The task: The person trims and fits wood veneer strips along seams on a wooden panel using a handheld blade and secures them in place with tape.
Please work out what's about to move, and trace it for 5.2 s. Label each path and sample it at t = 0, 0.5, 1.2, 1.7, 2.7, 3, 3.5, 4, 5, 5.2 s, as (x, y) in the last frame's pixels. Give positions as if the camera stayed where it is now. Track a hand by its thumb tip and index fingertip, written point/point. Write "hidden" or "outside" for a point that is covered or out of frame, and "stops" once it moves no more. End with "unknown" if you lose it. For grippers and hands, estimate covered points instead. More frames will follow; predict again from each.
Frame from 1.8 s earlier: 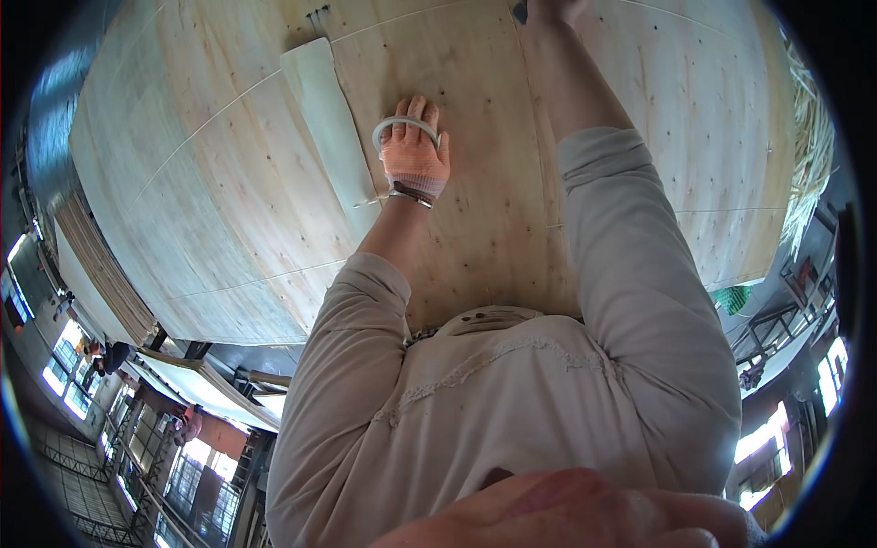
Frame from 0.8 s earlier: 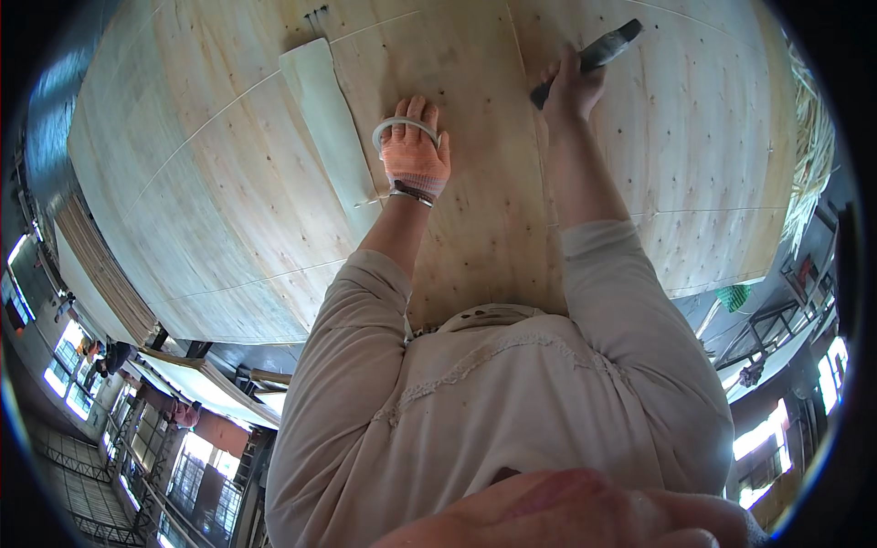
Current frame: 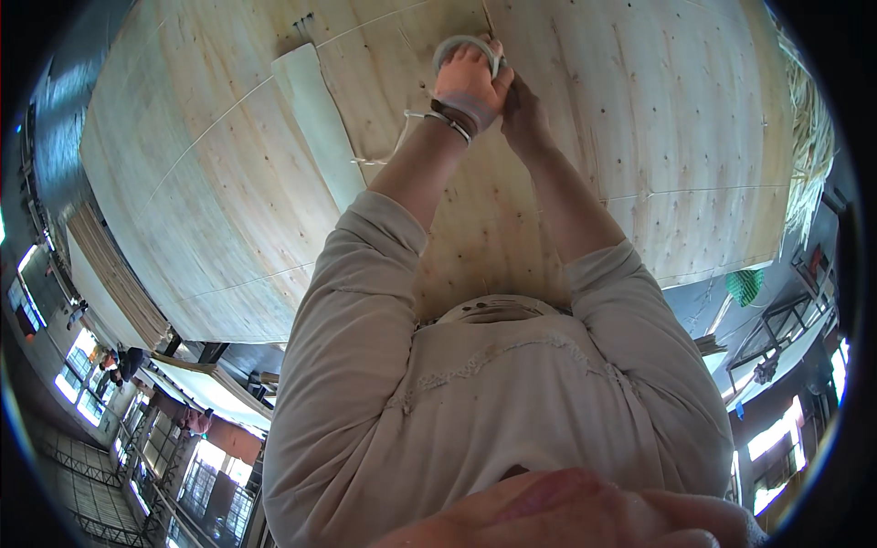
handheld blade with wrapped handle: (502, 68) (539, 157) (580, 201) (551, 274) (436, 251) (363, 238) (255, 158) (232, 109) (274, 173) (269, 186)
white tape roll: (465, 58) (470, 73) (442, 149) (290, 320) (268, 258) (265, 248) (217, 278) (202, 262) stops
thin wood sliver: (488, 22) (504, 41) (487, 150) hidden hidden hidden hidden hidden hidden hidden
left hand: (508, 70)/(497, 42) (522, 91)/(500, 78) (478, 159)/(458, 160) (301, 305)/(292, 297) (292, 267)/(282, 249) (285, 259)/(279, 242) (228, 267)/(218, 257) (208, 249)/(199, 241) stops
right hand: (502, 88)/(504, 72) (528, 169)/(536, 154) (582, 218)/(593, 211) (550, 288)/(559, 279) (422, 261)/(441, 245) (353, 248)/(367, 244) (250, 173)/(268, 159) (226, 123)/(247, 110) (266, 190)/(280, 167) (262, 201)/(282, 189)

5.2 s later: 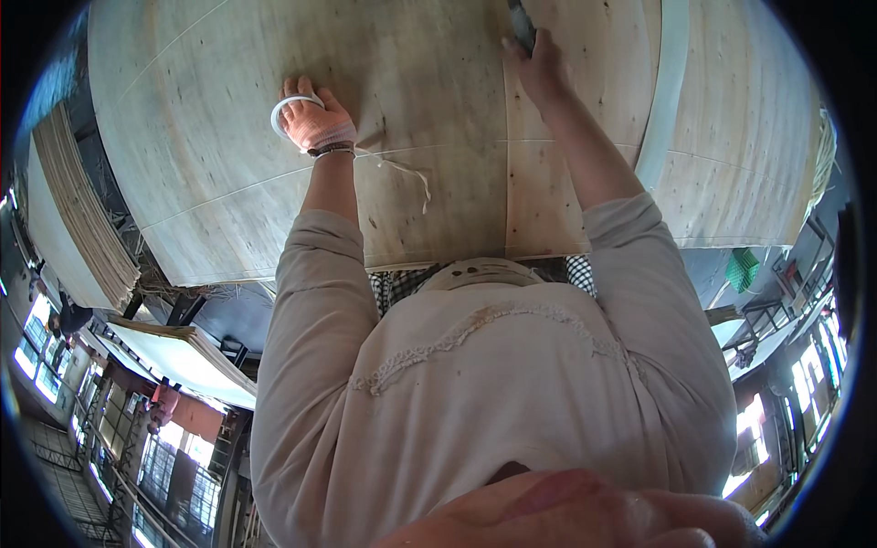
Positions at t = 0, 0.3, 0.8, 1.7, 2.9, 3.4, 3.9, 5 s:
handheld blade with wrapped handle: (523, 30) (516, 54) (515, 69) (517, 163) (443, 208) (447, 187) (508, 126) (553, 233)
white tape roll: (297, 114) (296, 112) (330, 178) (335, 175) (337, 179) (336, 179) (333, 180) (327, 181)
thin wood sliver: hidden hidden hidden hidden (509, 189) (509, 189) (508, 214) hidden
left hand: (324, 89)/(306, 77) (320, 86)/(301, 75) (361, 164)/(345, 142) (364, 162)/(350, 143) (365, 166)/(351, 146) (367, 166)/(351, 148) (362, 166)/(347, 149) (363, 167)/(342, 151)
right hand: (508, 43)/(528, 44) (505, 69)/(526, 69) (506, 85)/(525, 82) (513, 180)/(526, 172) (445, 210)/(444, 201) (450, 189)/(450, 179) (499, 146)/(513, 136) (535, 246)/(532, 238)

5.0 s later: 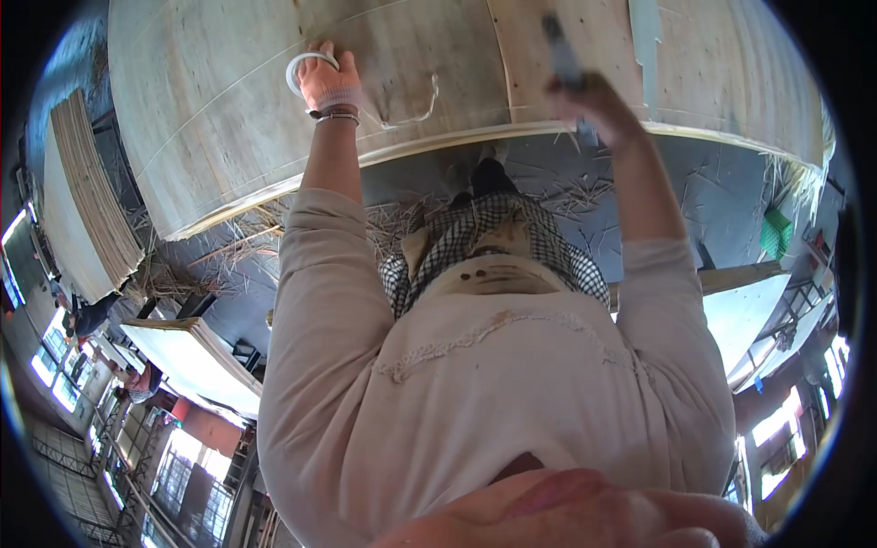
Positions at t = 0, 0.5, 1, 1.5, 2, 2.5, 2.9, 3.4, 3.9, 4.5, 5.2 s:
handheld blade with wrapped handle: (569, 77) (539, 126) (525, 131) (506, 143) (534, 123) (542, 88) outside hidden hidden outside outside
white tape roll: (312, 71) (464, 53) (462, 54) (451, 48) (405, 161) (322, 31) outside outside outside outside outside
left hand: (350, 54)/(330, 43) (511, 71)/(481, 69) (506, 67)/(479, 66) (492, 60)/(477, 64) (436, 169)/(431, 163) (357, 18)/(340, 35) outside outside outside outside outside
right hand: (552, 94)/(547, 93) (535, 133)/(541, 140) (523, 142)/(536, 145) (503, 159)/(514, 161) (530, 134)/(542, 137) (524, 97)/(533, 104) outside unknown

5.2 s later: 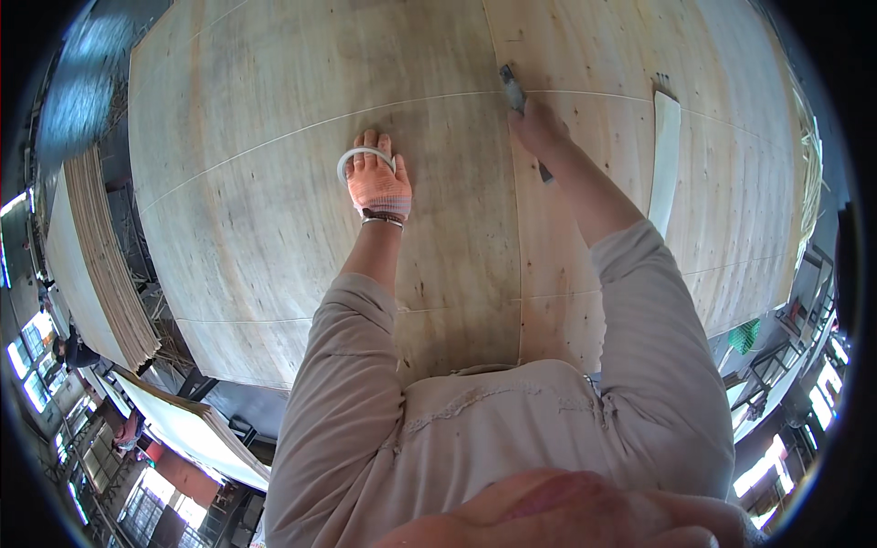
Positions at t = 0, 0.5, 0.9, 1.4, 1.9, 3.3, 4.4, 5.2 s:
handheld blade with wrapped handle: (522, 112) (427, 42) (445, 50) (529, 26) (438, 61) (630, 311) (470, 347) (387, 324)
white tape roll: (366, 164) (364, 168) (363, 169) (363, 168) (364, 168) (342, 94) (311, 408) (260, 326)
long pale veneer strip: (665, 167) (665, 167) (665, 167) (665, 167) (665, 167) (661, 200) (436, 333) (320, 313)
left hand: (397, 156)/(383, 134) (395, 161)/(382, 140) (393, 162)/(382, 139) (393, 162)/(382, 141) (395, 160)/(383, 138) (372, 97)/(361, 88) (326, 406)/(323, 406) (277, 336)/(272, 321)
right hand: (516, 114)/(526, 112) (423, 47)/(425, 34) (446, 60)/(440, 48) (514, 4)/(516, 6) (436, 61)/(440, 49) (614, 313)/(620, 314) (448, 347)/(458, 343) (371, 325)/(383, 329)

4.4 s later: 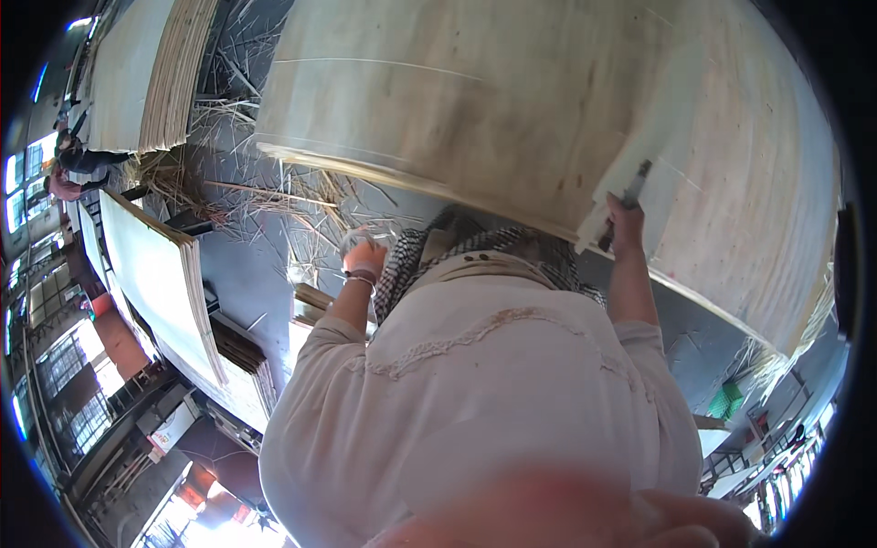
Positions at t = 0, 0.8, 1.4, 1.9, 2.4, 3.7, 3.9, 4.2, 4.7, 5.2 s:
handheld blade with wrapped handle: (628, 201) (557, 146) (417, 159) (418, 106) (414, 128) (428, 193) (442, 210) (404, 190) (399, 175) (399, 190)
white tape roll: (359, 245) (397, 94) (374, 110) (398, 83) (394, 103) (406, 123) (410, 122) (404, 118) (410, 113) (412, 119)
long pale veneer strip: (660, 130) (527, 78) (516, 126) stops
left hand: (384, 247)/(374, 251) (413, 112)/(419, 93) (389, 136)/(394, 124) (417, 103)/(413, 96) (416, 127)/(402, 118) (423, 152)/(424, 132) (425, 148)/(422, 142) (423, 144)/(422, 138) (427, 142)/(425, 136) (432, 146)/(428, 138)
right hand: (608, 193)/(613, 198) (536, 143)/(542, 155) (404, 161)/(411, 165) (405, 111)/(421, 109) (403, 138)/(421, 132) (413, 198)/(430, 194) (426, 211)/(440, 209) (395, 204)/(409, 197) (389, 182)/(408, 176) (390, 196)/(408, 190)

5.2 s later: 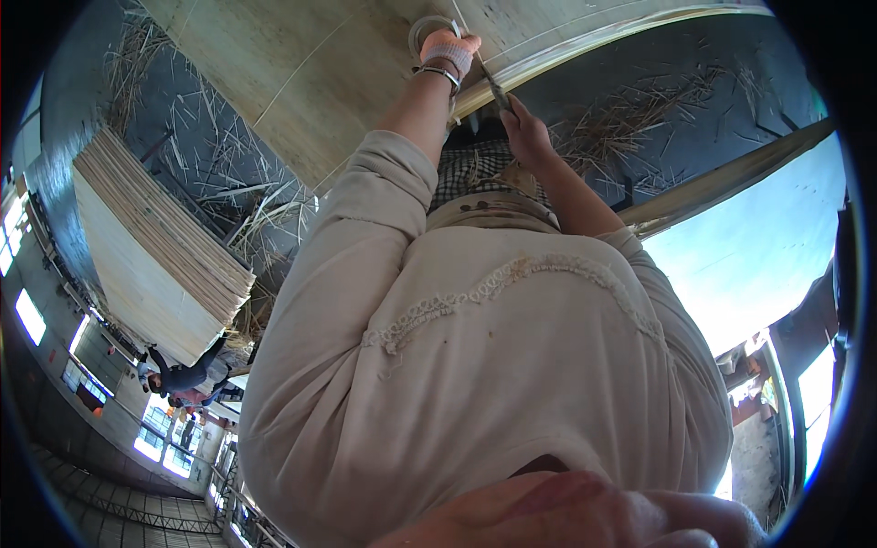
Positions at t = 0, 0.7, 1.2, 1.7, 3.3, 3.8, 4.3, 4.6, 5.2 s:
handheld blade with wrapped handle: (500, 99) (583, 85) outside (357, 73) (175, 4) hidden hidden hidden hidden
white tape roll: (436, 36) (426, 130) (387, 120) (286, 177) (89, 100) hidden hidden hidden hidden
long pale veneer strip: outside outside outside (273, 8) outside hidden hidden hidden hidden
left hand: (482, 37)/(467, 38) (460, 144)/(443, 143) (414, 115)/(413, 120) (306, 166)/(311, 166) (96, 91)/(99, 89) (89, 60)/(89, 61) unknown
right hand: (501, 109)/(506, 93) (564, 94)/(580, 86) outside (348, 100)/(364, 78) (165, 14)/(176, 13) unknown

